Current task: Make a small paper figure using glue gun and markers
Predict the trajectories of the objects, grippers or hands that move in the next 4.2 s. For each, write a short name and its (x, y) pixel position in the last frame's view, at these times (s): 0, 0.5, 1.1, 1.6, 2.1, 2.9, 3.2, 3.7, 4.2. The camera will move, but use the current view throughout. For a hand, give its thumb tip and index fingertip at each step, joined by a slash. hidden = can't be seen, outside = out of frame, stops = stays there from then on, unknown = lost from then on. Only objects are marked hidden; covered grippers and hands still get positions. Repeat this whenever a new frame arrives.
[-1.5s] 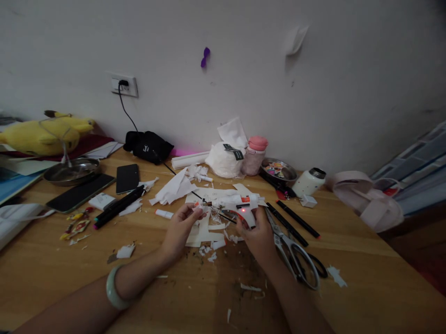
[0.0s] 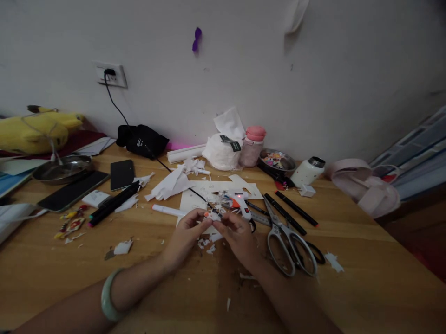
right hand: (215, 222)/(219, 227) (214, 225)/(217, 224) (217, 222)/(220, 217) (220, 227)/(215, 222) (220, 227)/(215, 223) (217, 221)/(215, 222) (219, 221)/(217, 226) stops

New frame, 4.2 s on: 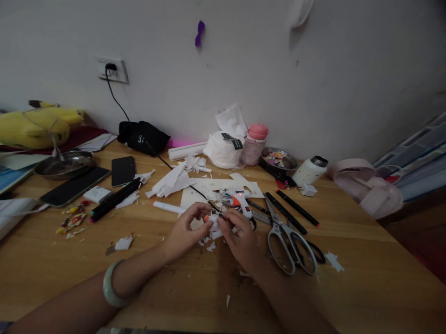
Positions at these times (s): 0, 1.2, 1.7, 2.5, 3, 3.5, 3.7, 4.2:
left hand: (211, 220)/(211, 213) (208, 220)/(214, 218) (209, 220)/(213, 219) (208, 221)/(209, 217) (208, 224)/(211, 222) (207, 212)/(194, 200) (207, 212)/(196, 201) (192, 196)/(195, 205)
right hand: (221, 219)/(220, 224) (219, 220)/(217, 217) (218, 220)/(217, 217) (216, 220)/(215, 217) (217, 220)/(214, 220) (218, 213)/(216, 217) (216, 216)/(215, 217) (222, 215)/(219, 215)

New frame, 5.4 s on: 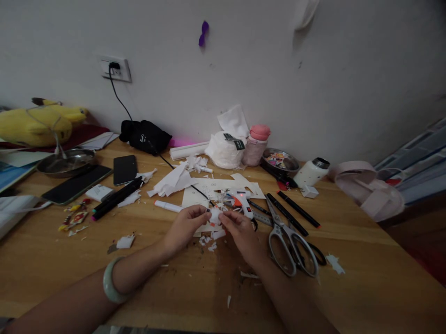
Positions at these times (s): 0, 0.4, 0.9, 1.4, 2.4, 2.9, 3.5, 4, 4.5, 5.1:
small paper figure: (215, 216) (216, 216) (218, 214) (229, 207) (223, 214) (220, 216) (218, 218) (218, 219) (217, 220) (219, 213)
left hand: (213, 214)/(207, 222) (214, 215)/(211, 222) (211, 214)/(209, 221) (191, 199)/(192, 206) (197, 196)/(193, 211) (203, 199)/(206, 202) (198, 198)/(197, 206) (197, 196)/(193, 213) (215, 217)/(211, 222) (216, 218)/(211, 226)
right hand: (220, 215)/(219, 221) (222, 213)/(218, 218) (224, 213)/(220, 216) (233, 207)/(230, 213) (228, 212)/(227, 219) (226, 214)/(225, 221) (223, 215)/(225, 223) (224, 217)/(225, 224) (223, 216)/(223, 221) (218, 221)/(222, 229)

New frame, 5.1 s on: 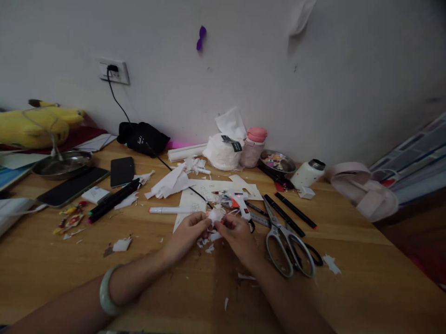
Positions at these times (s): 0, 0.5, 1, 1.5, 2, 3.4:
small paper figure: (216, 215) (214, 216) (214, 214) (219, 210) (212, 219) (201, 246)
white marker with orange end: (169, 211) (169, 211) (169, 211) (169, 211) (169, 211) (248, 245)
left hand: (213, 220)/(209, 228) (216, 222)/(214, 227) (210, 215)/(205, 226) (201, 206)/(202, 216) (210, 216)/(211, 213) (191, 269)/(200, 255)
right hand: (216, 222)/(220, 231) (214, 223)/(215, 227) (216, 219)/(217, 227) (225, 210)/(224, 217) (216, 221)/(213, 227) (220, 241)/(222, 240)

